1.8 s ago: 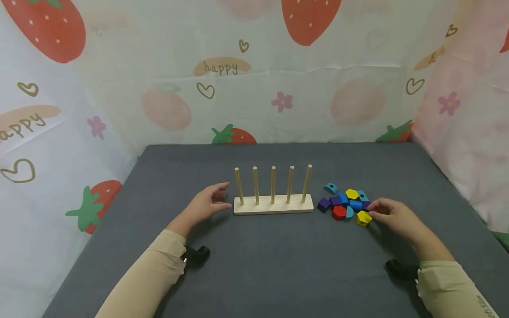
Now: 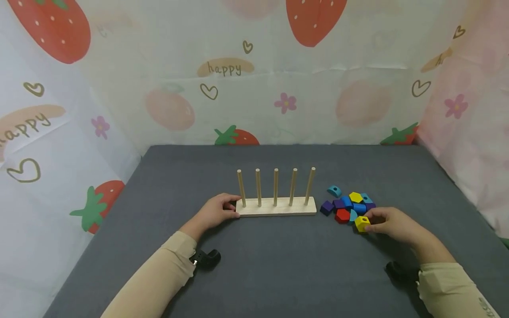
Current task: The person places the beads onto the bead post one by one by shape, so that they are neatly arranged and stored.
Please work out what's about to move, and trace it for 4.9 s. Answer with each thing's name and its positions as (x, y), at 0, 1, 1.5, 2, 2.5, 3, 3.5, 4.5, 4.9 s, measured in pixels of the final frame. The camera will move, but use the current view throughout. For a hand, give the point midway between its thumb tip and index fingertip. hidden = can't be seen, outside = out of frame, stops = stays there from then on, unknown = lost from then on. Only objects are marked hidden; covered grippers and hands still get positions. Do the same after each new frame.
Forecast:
yellow hexagonal bead: (363, 224) (326, 157) (279, 154) (250, 160) (240, 164) (238, 170) (239, 175) (242, 194) (244, 200)
right hand: (351, 221) (318, 159) (274, 157) (249, 162) (238, 165) (237, 171) (240, 172) (244, 191) (245, 197)

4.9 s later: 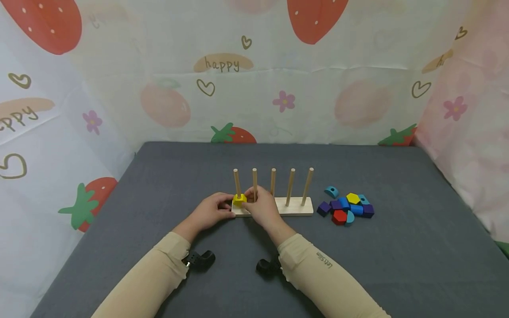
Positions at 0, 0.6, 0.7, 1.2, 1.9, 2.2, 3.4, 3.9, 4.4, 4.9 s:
right hand: (242, 197) (243, 196) (243, 194) (249, 193) (269, 193) (297, 192) (359, 200) (356, 199) (351, 198) (340, 201)

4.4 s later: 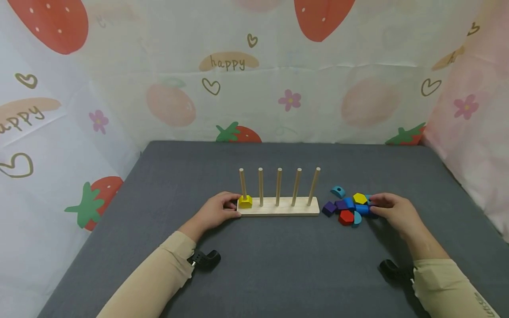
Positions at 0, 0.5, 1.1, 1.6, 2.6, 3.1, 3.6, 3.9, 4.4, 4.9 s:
red hexagonal bead: (346, 217) (346, 217) (344, 223) (343, 227) (338, 214) (316, 179) (265, 165) (247, 167) (241, 165) (241, 174)
right hand: (358, 198) (347, 201) (337, 212) (335, 222) (328, 209) (311, 178) (263, 167) (247, 167) (241, 165) (242, 171)

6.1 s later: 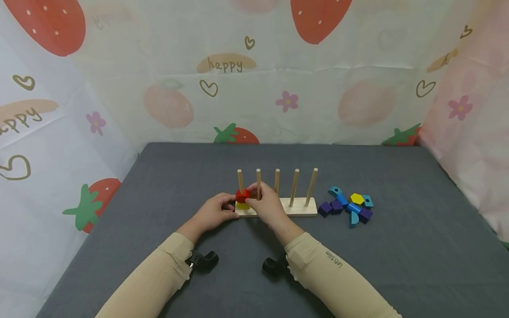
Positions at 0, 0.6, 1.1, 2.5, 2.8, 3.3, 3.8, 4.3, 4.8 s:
right hand: (244, 192) (244, 182) (246, 171) (336, 169) (348, 178) (350, 187) (344, 195) (344, 197) (343, 193)

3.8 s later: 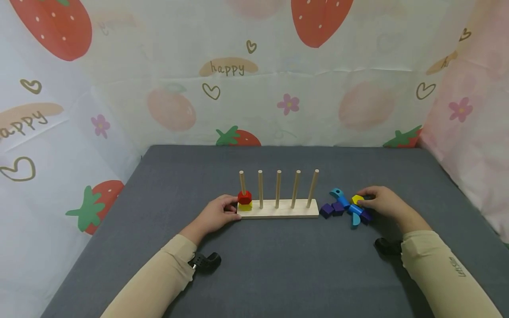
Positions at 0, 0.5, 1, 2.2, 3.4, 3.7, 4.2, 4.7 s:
yellow hexagonal bead: (358, 201) (359, 202) (358, 195) (286, 157) (243, 168) (243, 166) (241, 173) (242, 180)
right hand: (345, 196) (346, 199) (345, 194) (281, 158) (241, 165) (242, 164) (242, 169) (243, 178)

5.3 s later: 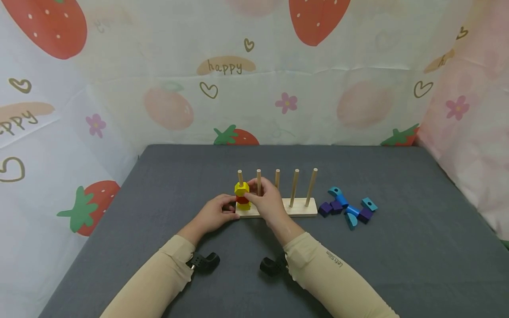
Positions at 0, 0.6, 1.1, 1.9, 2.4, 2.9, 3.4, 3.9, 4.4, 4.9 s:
purple cube bead: (364, 216) (364, 216) (364, 216) (364, 216) (364, 216) (364, 216) (365, 216) (365, 216) (362, 202) (350, 180)
right hand: (244, 187) (245, 186) (251, 181) (296, 188) (340, 193) (356, 201) (350, 210) (351, 207) (350, 194) (339, 177)

